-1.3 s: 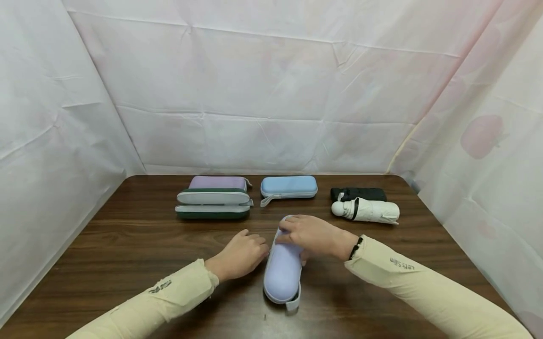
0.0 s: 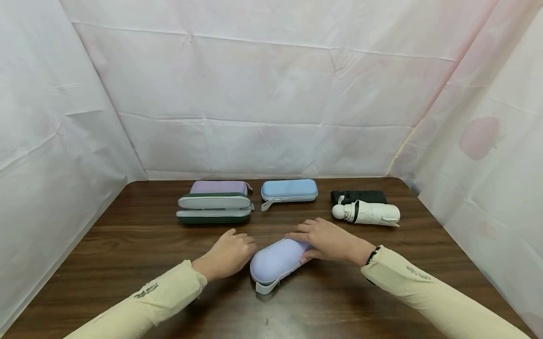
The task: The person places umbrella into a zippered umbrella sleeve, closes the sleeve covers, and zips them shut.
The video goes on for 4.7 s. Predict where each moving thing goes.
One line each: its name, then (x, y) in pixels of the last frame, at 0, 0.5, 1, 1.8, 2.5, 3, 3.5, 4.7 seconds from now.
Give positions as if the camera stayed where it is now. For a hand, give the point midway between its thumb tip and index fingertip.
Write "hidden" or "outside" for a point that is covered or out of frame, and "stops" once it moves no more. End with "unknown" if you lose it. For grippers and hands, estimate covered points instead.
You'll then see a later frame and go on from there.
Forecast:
lavender oval umbrella case: (284, 257) (288, 251) (289, 248) (290, 248) (292, 249) (293, 251) (294, 231) (292, 206)
left hand: (251, 256) (245, 256) (246, 260) (255, 268) (253, 255) (260, 253) (262, 236) (263, 211)
right hand: (292, 251) (296, 247) (298, 246) (297, 247) (309, 249) (319, 251) (317, 231) (311, 204)

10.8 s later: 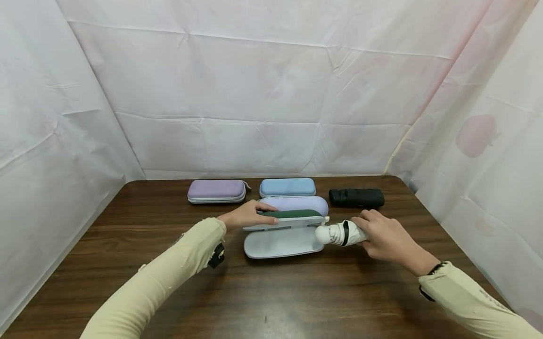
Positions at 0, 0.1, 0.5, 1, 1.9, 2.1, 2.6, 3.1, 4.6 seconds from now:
white folded umbrella: (350, 233) (344, 234) (326, 232) (311, 235) (288, 245) (287, 244) (288, 247) (288, 247) hidden
left hand: (277, 218) (278, 217) (279, 217) (276, 216) (283, 219) (283, 219) (284, 222) (285, 233) (288, 244)
right hand: (357, 234) (352, 234) (332, 232) (319, 234) (293, 243) (293, 244) (305, 231) (310, 245) (308, 247)

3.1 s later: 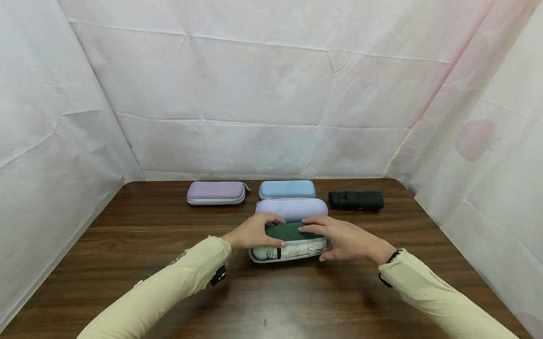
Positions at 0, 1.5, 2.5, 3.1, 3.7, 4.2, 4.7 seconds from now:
dark green umbrella case: (289, 241) (289, 244) (286, 248) stops
left hand: (285, 235) (288, 246) (274, 233) (267, 236) (265, 239) (253, 240) (240, 245)
right hand: (310, 247) (308, 249) (293, 250) stops

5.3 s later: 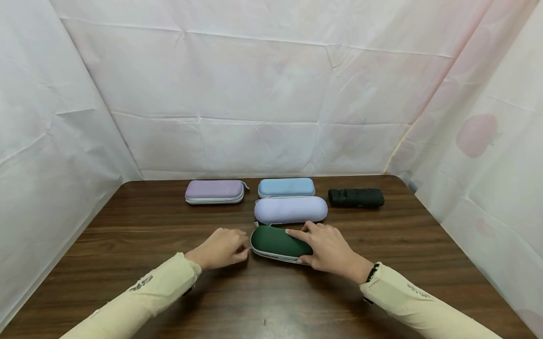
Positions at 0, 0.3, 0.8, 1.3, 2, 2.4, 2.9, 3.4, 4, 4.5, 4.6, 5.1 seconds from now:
dark green umbrella case: (287, 245) (287, 247) (290, 256) (292, 259) (292, 263) (292, 264) (292, 259) (293, 257) stops
left hand: (241, 254) (249, 258) (269, 268) (267, 270) (266, 274) (260, 274) (250, 272) (247, 273) (259, 281) (265, 281) (264, 280) (267, 256)
right hand: (291, 248) (289, 251) (286, 254) (279, 253) (293, 252) (301, 255) (304, 254) (304, 254) (303, 256) (302, 255) (302, 254) (320, 255)

